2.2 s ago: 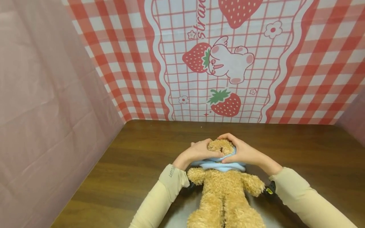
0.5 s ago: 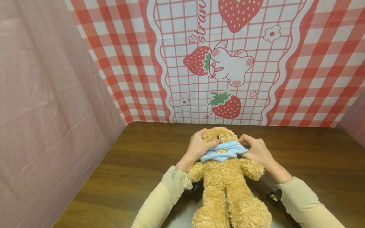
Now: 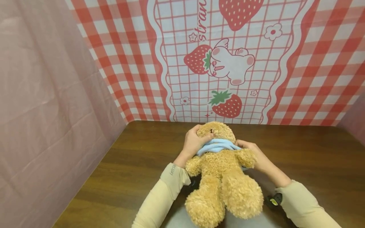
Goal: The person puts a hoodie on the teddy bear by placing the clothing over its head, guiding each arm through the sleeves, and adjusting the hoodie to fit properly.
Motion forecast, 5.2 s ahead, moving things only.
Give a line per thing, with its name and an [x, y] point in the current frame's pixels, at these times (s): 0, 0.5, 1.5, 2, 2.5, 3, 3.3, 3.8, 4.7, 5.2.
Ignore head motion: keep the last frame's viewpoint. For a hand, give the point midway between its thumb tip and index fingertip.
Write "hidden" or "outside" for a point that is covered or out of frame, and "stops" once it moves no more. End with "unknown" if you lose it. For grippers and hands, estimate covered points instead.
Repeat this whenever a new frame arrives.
tan teddy bear: [220, 166] [224, 172] [224, 178] [224, 175] [226, 174] [227, 174] [227, 172] [227, 170] [234, 158] [229, 161]
light blue toy hoodie: [218, 146] [220, 153] [214, 162] [217, 159] [221, 158] [224, 158] [226, 156] [224, 152] [231, 142] [226, 147]
left hand: [214, 131] [217, 134] [217, 134] [215, 134] [203, 143] [217, 162] [216, 156] [211, 152] [211, 151] [214, 153]
right hand: [237, 152] [240, 151] [223, 172] [230, 163] [230, 140] [223, 137] [221, 136] [228, 132] [249, 126] [237, 127]

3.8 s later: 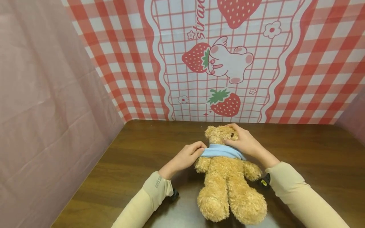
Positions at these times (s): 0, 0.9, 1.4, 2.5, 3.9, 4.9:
tan teddy bear: [226, 169] [233, 157] [228, 160] stops
light blue toy hoodie: [222, 151] [230, 141] [225, 146] [225, 149] [219, 155] [218, 157]
left hand: [210, 151] [209, 150] [213, 153] [218, 157] [231, 147] [231, 148]
right hand: [227, 131] [248, 125] [236, 126] [241, 138] [238, 149] [237, 150]

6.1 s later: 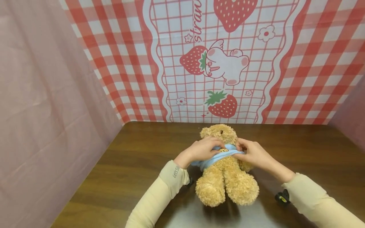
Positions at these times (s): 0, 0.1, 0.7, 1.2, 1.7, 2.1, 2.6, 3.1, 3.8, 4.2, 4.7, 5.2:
light blue toy hoodie: [220, 156] [220, 156] [221, 156] [223, 156] [224, 155] [226, 155] [226, 155] [229, 155] [212, 158] [211, 158] [213, 156] [213, 155]
left hand: [226, 150] [225, 150] [225, 150] [226, 152] [228, 150] [228, 151] [228, 153] [230, 156] [195, 162] [199, 156] [198, 154] [204, 155]
right hand: [238, 152] [240, 151] [240, 151] [246, 163] [245, 156] [240, 159] [241, 161] [247, 170] [219, 156] [218, 157] [218, 154] [217, 152]

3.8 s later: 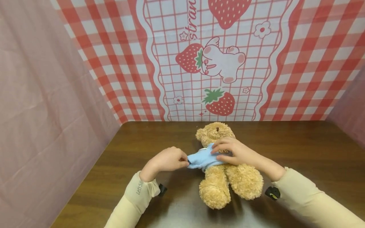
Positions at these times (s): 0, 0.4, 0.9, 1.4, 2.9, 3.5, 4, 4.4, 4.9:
left hand: [193, 161] [197, 155] [196, 153] [202, 153] [197, 155] [205, 158] [202, 161] [203, 157] [198, 152]
right hand: [217, 154] [216, 156] [216, 152] [215, 151] [212, 159] [208, 158] [209, 158] [206, 161] [210, 170]

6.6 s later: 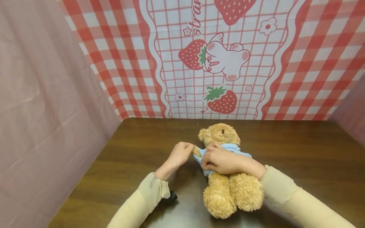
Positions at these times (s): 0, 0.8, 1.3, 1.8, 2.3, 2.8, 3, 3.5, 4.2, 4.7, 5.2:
tan teddy bear: [227, 170] [224, 166] [225, 168] [224, 168] [222, 170] [221, 170] [221, 168] [222, 169] [212, 167] [212, 169] [210, 173]
light blue toy hoodie: [225, 153] [214, 161] [211, 162] [214, 162] [214, 164] [213, 163] [212, 161] [215, 163] [213, 158] [212, 158] [220, 158]
left hand: [194, 149] [200, 155] [199, 152] [200, 154] [199, 157] [199, 152] [196, 150] [192, 147] [198, 151] [197, 155] [226, 166]
right hand: [209, 168] [202, 148] [203, 148] [202, 151] [201, 149] [196, 149] [200, 149] [203, 147] [216, 144] [232, 151] [226, 147]

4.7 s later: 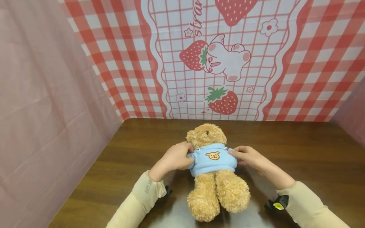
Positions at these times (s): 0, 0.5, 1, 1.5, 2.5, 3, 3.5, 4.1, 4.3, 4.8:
tan teddy bear: [213, 170] [211, 173] [211, 174] [208, 173] [207, 173] [204, 173] stops
light blue toy hoodie: [213, 159] [221, 158] [220, 156] [217, 156] [219, 158] stops
left hand: [198, 156] [227, 167] [228, 164] [226, 163] [225, 165] [218, 163] [221, 163] [217, 161] [211, 163] [214, 158]
right hand: [233, 152] [227, 148] [231, 153] [230, 153] [228, 154] [227, 152] [225, 154] [234, 153] stops

